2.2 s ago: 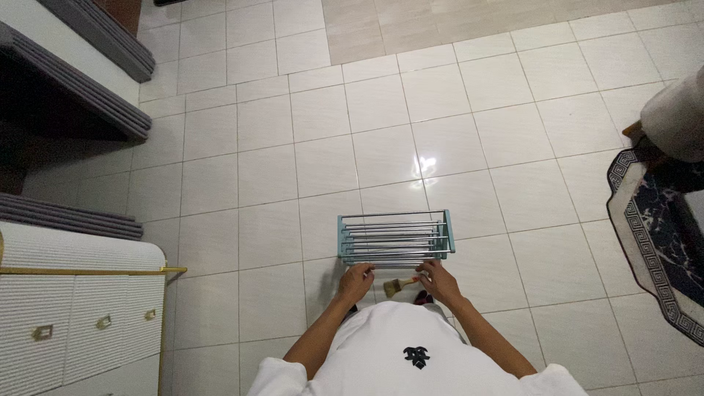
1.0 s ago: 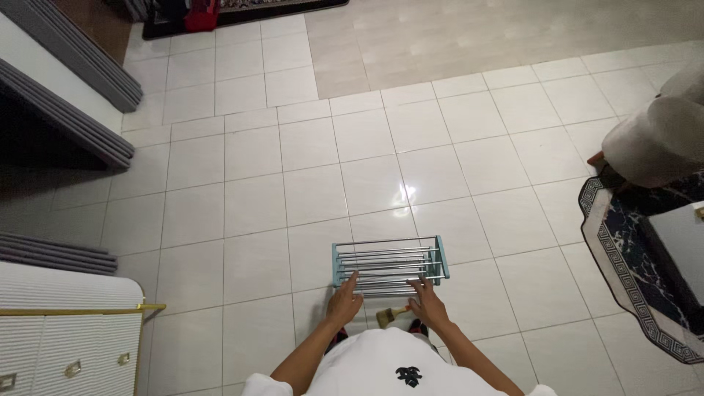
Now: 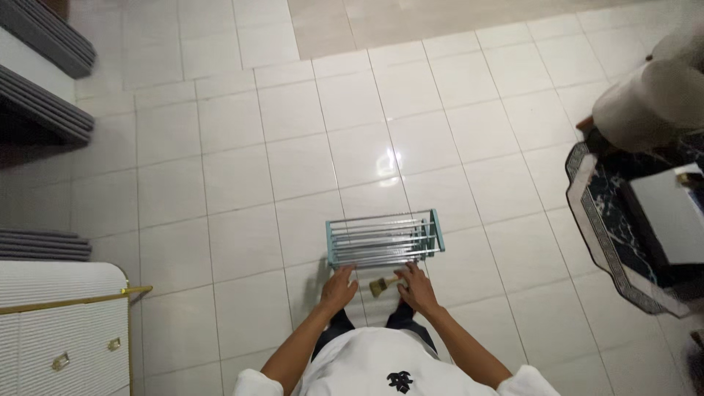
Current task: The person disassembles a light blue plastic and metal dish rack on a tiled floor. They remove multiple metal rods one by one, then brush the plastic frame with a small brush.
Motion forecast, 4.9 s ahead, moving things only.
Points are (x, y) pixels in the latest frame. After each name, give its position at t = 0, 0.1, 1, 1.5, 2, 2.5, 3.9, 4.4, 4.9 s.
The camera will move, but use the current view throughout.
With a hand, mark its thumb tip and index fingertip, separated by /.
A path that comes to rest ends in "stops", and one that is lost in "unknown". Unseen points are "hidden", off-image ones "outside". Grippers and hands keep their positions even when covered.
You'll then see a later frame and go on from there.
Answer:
left hand: (356, 282)/(353, 263) (357, 276)/(354, 259) (364, 257)/(362, 230) (371, 254)/(368, 236) (377, 278)/(374, 246) (373, 279)/(375, 255) (382, 265)/(382, 243) stops
right hand: (399, 286)/(396, 272) (397, 283)/(395, 267) (398, 255)/(396, 227) (412, 246)/(409, 221) (394, 278)/(385, 243) (390, 278)/(381, 254) (387, 257)/(387, 238) (386, 262)/(389, 246) (387, 263)/(388, 251)

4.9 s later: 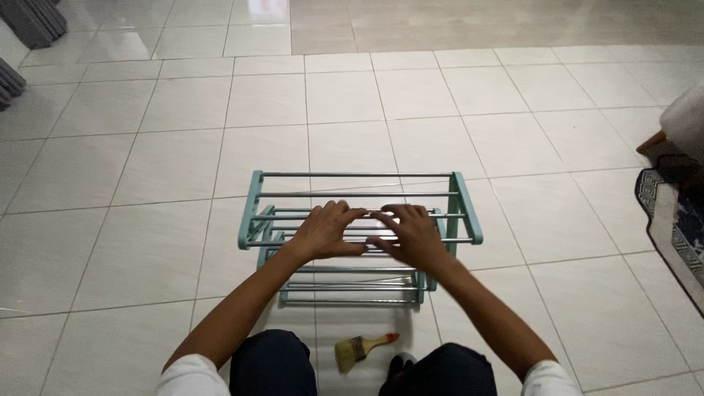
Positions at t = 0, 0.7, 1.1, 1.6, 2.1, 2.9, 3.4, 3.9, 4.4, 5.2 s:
light blue plastic and metal rack: (357, 235) (357, 235) (357, 235) (357, 235) (357, 235) (357, 235) (363, 220) (355, 210) (355, 201) (354, 198)
small yellow paintbrush with red tip: (363, 348) (354, 340) (363, 324) (434, 321) (451, 287) stops
metal rod: (361, 243) (361, 243) (361, 243) (361, 243) (361, 243) (361, 243) (365, 225) (360, 188) (360, 185) (356, 192)
metal rod: (361, 217) (361, 217) (361, 217) (361, 217) (361, 217) (361, 217) (361, 217) (356, 172) stops
metal rod: (359, 195) (359, 195) (359, 195) (359, 195) (359, 195) (359, 195) (359, 195) (353, 156) stops
metal rod: (357, 175) (357, 175) (357, 175) (357, 175) (357, 175) (357, 175) (357, 175) (353, 142) (350, 133) (349, 135)
left hand: (362, 251)/(363, 213) (374, 240)/(359, 206) (374, 238)/(361, 204) (375, 235)/(363, 198) (398, 230)/(407, 213) (334, 234)/(329, 220) (296, 231)/(291, 223) (292, 195)/(285, 191) (292, 190)/(283, 186) (293, 203)/(279, 195)
right hand: (372, 242)/(374, 214) (370, 351)/(354, 325) (374, 320)/(374, 316) (440, 332)/(444, 323) (449, 298)/(458, 293) (472, 230)/(480, 223) (344, 234)/(347, 221) (338, 190)/(346, 188) (338, 185)/(343, 181) (319, 198)/(323, 193)

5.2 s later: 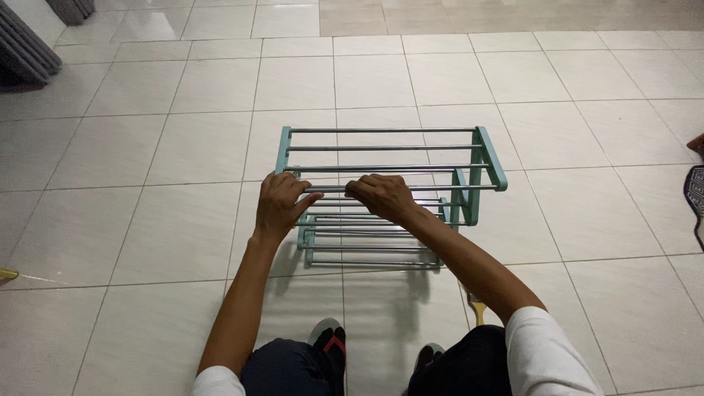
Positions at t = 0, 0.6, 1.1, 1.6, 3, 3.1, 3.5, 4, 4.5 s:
light blue plastic and metal rack: (383, 196) (385, 197) (380, 200) (376, 174) stops
metal rod: (387, 188) (389, 192) (387, 191) (389, 178) (376, 174) (376, 173) (372, 176) (358, 190) (352, 216)
metal rod: (382, 130) (383, 132) (381, 135) (376, 117) stops
left hand: (321, 197)/(308, 189) (325, 200)/(304, 198) (319, 195)/(305, 190) (486, 256)/(492, 209) (474, 175)/(456, 173) (474, 175)/(455, 173) (476, 180)/(459, 175) (447, 209)/(440, 202) (416, 228)/(424, 218)
right hand: (348, 193)/(352, 189) (346, 198)/(348, 191) (355, 198)/(359, 185) (446, 81)/(429, 86) (483, 173)/(480, 153) (482, 175)/(479, 154) (483, 179)/(477, 159) (479, 198)/(477, 171) (455, 228)/(442, 216)

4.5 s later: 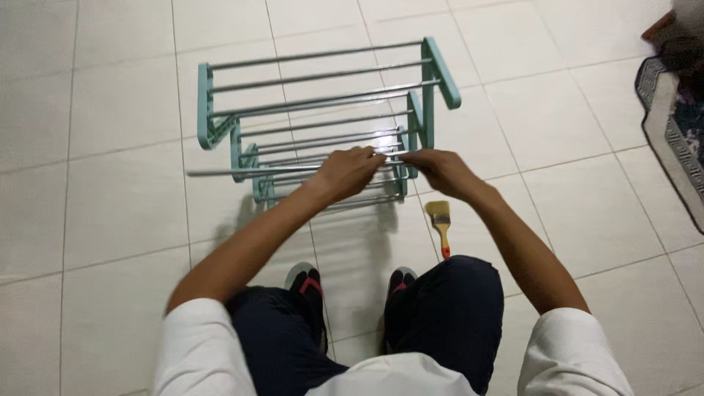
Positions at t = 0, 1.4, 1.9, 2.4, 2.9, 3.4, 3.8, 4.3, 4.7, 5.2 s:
metal rod: (303, 168) (343, 244) (331, 220) stops
metal rod: (324, 98) (324, 98) (324, 98) (322, 84) (320, 82) (320, 77) (327, 79) (318, 80) (316, 70) (302, 85)
left hand: (373, 171)/(380, 160) (319, 253)/(327, 237) (270, 132)/(270, 128) (223, 104)/(221, 93) (225, 103)/(212, 89) (221, 92)/(212, 85) (235, 97)/(221, 81) (336, 86)/(328, 80) (337, 76)/(322, 77) (332, 92)/(314, 92)
right hand: (413, 167)/(398, 156) (395, 242)/(389, 229) (337, 137)/(335, 130) (241, 111)/(238, 95) (232, 99)/(232, 94) (274, 92)/(269, 73) (343, 84)/(344, 76) (402, 77)/(404, 57) (437, 61)/(438, 49) (414, 95)/(417, 56)

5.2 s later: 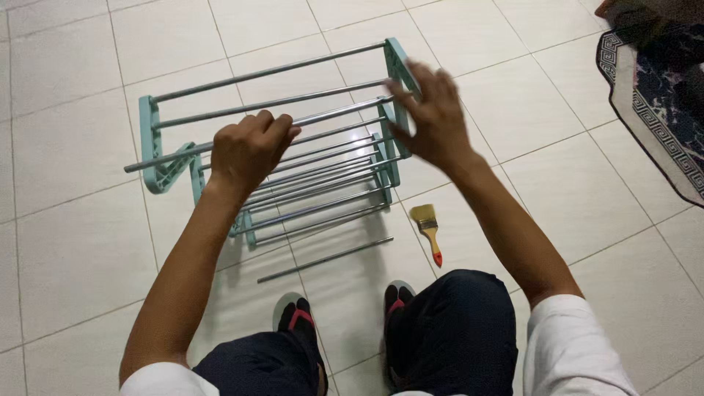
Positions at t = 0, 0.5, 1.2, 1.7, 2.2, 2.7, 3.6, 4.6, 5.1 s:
metal rod: (262, 133) (321, 233) (325, 278) (330, 277) (322, 271) stops
metal rod: (271, 103) (271, 103) (271, 103) (271, 103) (271, 103) (286, 108) (272, 106) (335, 246) (338, 269)
left hand: (299, 131)/(279, 133) (289, 247)/(294, 237) (293, 295)/(295, 285) (291, 297)/(295, 286) (221, 156)/(220, 151) (176, 129)/(185, 119) (164, 125)/(173, 112) (263, 278)/(262, 269) (287, 291)/(287, 286)
right hand: (392, 122)/(389, 82) (395, 215)/(386, 209) (383, 265)/(377, 263) (384, 263)/(379, 258) (301, 160)/(298, 147) (263, 115)/(263, 109) (256, 110)/(264, 106) (379, 232)/(373, 226) (379, 263)/(372, 260)

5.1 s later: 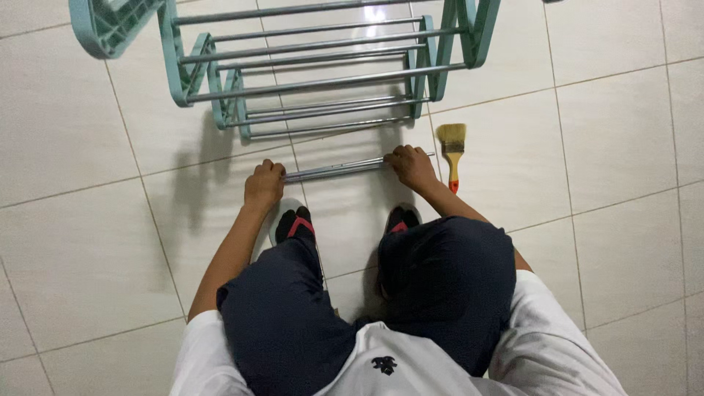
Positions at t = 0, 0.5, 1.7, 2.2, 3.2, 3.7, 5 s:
left hand: (281, 180)/(281, 174) (281, 177)/(285, 169) (257, 74)/(248, 64) outside outside outside outside
right hand: (394, 165)/(386, 160) (395, 157)/(391, 151) (347, 77)/(346, 56) outside outside outside outside

